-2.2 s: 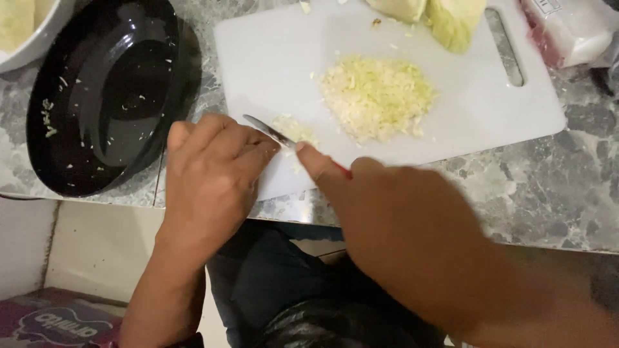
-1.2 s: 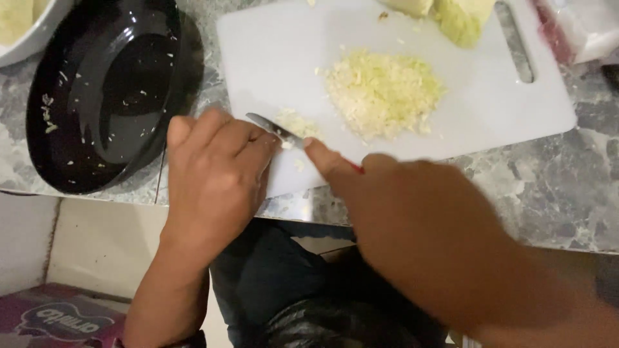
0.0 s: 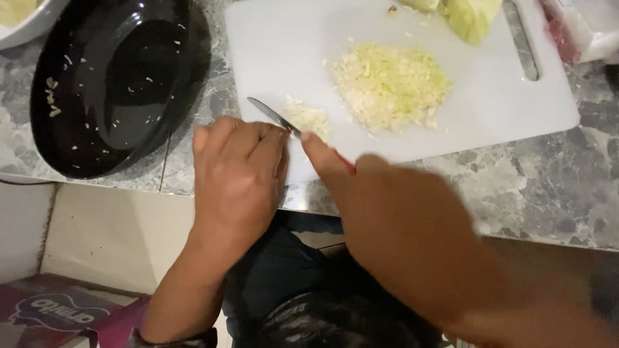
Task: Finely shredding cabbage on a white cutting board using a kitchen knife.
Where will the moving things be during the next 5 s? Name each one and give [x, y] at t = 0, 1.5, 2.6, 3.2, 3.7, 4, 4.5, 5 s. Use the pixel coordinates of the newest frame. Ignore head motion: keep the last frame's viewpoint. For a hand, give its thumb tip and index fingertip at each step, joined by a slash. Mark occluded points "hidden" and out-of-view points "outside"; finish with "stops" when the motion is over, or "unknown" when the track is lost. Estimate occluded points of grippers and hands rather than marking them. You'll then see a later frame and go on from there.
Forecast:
red-handled kitchen knife: [324, 148] [311, 158] [340, 146] [334, 146] [334, 132] [329, 146] [338, 139] [334, 139]
left hand: [271, 131]/[272, 157] [264, 166]/[266, 164] [290, 124]/[296, 116] [294, 122]/[285, 137] [270, 128]/[289, 124] [286, 123]/[288, 129] [279, 129]/[289, 125] [273, 140]/[281, 141]
right hand: [359, 195]/[313, 136] [347, 211]/[304, 162] [372, 219]/[344, 140] [353, 202]/[335, 142] [371, 195]/[335, 120] [341, 202]/[329, 137] [363, 190]/[333, 128] [379, 196]/[332, 128]

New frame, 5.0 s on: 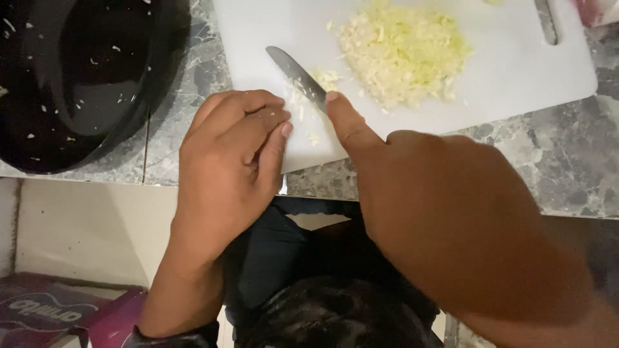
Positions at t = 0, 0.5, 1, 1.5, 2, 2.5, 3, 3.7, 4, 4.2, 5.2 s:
red-handled kitchen knife: [346, 116] [346, 106] [355, 126] [364, 117] [344, 121] [375, 109] [355, 103] [359, 119] [354, 131] [349, 129] [364, 128]
left hand: [281, 119]/[289, 121] [300, 115]/[294, 128] [303, 102]/[297, 116] [304, 105]/[301, 115] [302, 116]/[309, 112] [289, 108]/[295, 105] [277, 106]/[290, 93] [300, 126]/[306, 109] [305, 127]/[311, 112] [305, 126]/[312, 105] [298, 119]/[305, 96]
right hand: [399, 179]/[344, 103] [424, 149]/[341, 89] [386, 180]/[346, 119] [402, 175]/[356, 104] [377, 181]/[339, 105] [399, 164]/[366, 89] [398, 167]/[350, 86] [393, 185]/[356, 101] [365, 189]/[349, 123] [365, 195]/[340, 117] [390, 186]/[356, 116]

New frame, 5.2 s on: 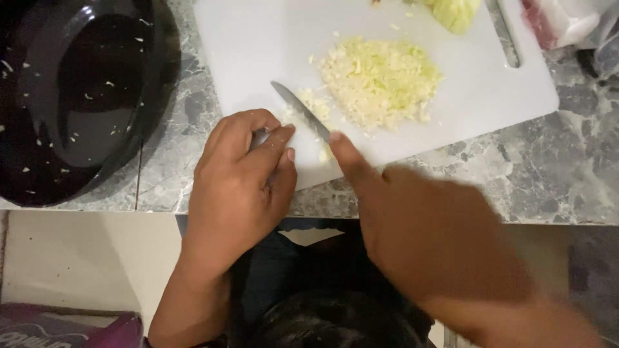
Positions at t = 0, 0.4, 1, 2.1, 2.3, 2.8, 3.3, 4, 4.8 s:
red-handled kitchen knife: [346, 153] [352, 157] [351, 163] [356, 147] [361, 147] [372, 157] [404, 181] [369, 128] [362, 149]
left hand: [284, 150]/[290, 128] [292, 155]/[297, 138] [292, 157]/[295, 133] [353, 222]/[343, 120] [358, 226]/[357, 126] [356, 214]/[351, 118] [353, 208]/[341, 106] [357, 213]/[332, 111] [367, 218]/[360, 126]
right hand: [373, 206]/[339, 142] [356, 211]/[346, 149] [357, 227]/[344, 150] [383, 184]/[363, 130] [387, 185]/[366, 128] [399, 197]/[372, 145] [431, 218]/[404, 167] [391, 158]/[400, 124] [388, 175]/[389, 146]

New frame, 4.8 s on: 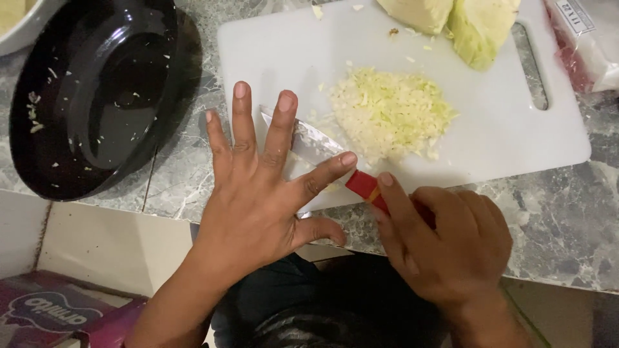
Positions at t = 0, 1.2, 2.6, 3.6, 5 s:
red-handled kitchen knife: [356, 179] [454, 238] [353, 189] [511, 112] [497, 88]
small heap of chopped cabbage: [311, 145] [311, 145] [337, 141] hidden hidden
left hand: [357, 248]/[352, 157] [339, 232]/[330, 136] [320, 125]/[310, 128] [316, 110]/[334, 110] outside/[400, 52]
right hand: [380, 208]/[383, 179] [485, 274]/[487, 240] [366, 226]/[376, 210] [551, 144]/[542, 131] [545, 104]/[547, 71]

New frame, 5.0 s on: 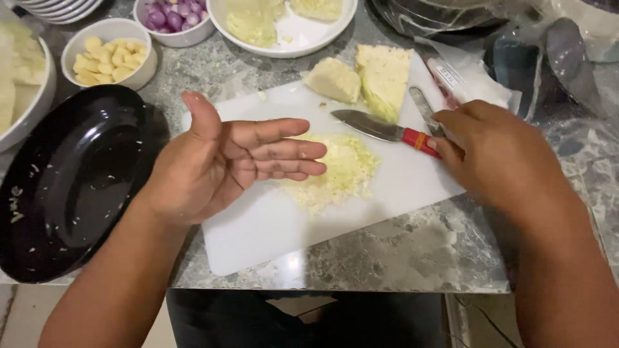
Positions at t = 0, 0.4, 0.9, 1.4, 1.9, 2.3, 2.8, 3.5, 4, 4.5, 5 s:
pale cabbage chunk: [333, 79] [333, 79] [333, 79] [333, 79] [333, 79] [333, 79] [333, 79] [325, 74] [332, 69] [355, 31] [366, 21]
pale green cabbage slice: hidden hidden hidden hidden hidden hidden hidden hidden [338, 100] [338, 86] [327, 80]
left hand: [195, 100]/[308, 130] [130, 96]/[273, 98] [237, 144]/[220, 60] [277, 137]/[222, 55] [168, 153]/[293, 156] [126, 137]/[251, 85] [261, 129]/[261, 110] [266, 130]/[269, 120] [272, 127]/[275, 113] [313, 77]/[324, 72] [304, 74]/[306, 86]
right hand: [442, 145]/[438, 121] [280, 188]/[257, 117] [281, 169]/[279, 88] [320, 143]/[294, 115] [261, 209]/[237, 144] [318, 88]/[341, 35] [320, 95]/[331, 48] [328, 90]/[343, 78] [328, 78]/[331, 48] [345, 49]/[394, 42] [352, 38]/[399, 33]

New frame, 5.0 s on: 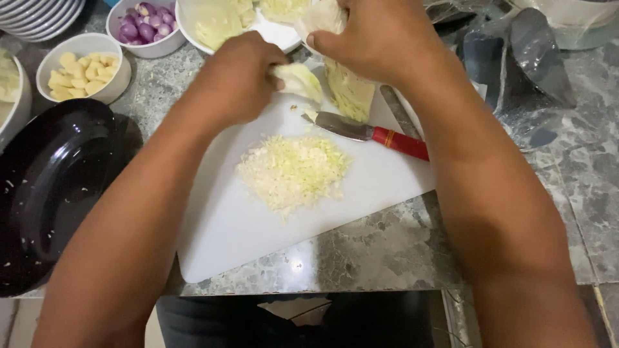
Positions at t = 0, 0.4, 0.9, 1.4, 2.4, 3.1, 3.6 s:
pale cabbage chunk: [322, 21] [299, 89] [294, 87] [282, 94] stops
pale green cabbage slice: [295, 81] [208, 118] [196, 174] [200, 180] [195, 188] [201, 180] [209, 198]
whitish cabbage leaf strip: hidden hidden hidden hidden [189, 169] [232, 111] [232, 122]
left hand: [270, 77]/[273, 89] [192, 135]/[178, 117] [169, 191]/[166, 187] [185, 206]/[169, 213] [170, 191]/[163, 165] [189, 205]/[184, 194] [195, 227]/[195, 210]
right hand: [312, 39]/[356, 32] [295, 103]/[305, 77] [294, 106]/[301, 77] [365, 138]/[384, 133] [206, 166]/[182, 152] [245, 136]/[256, 113] [306, 92]/[290, 89]

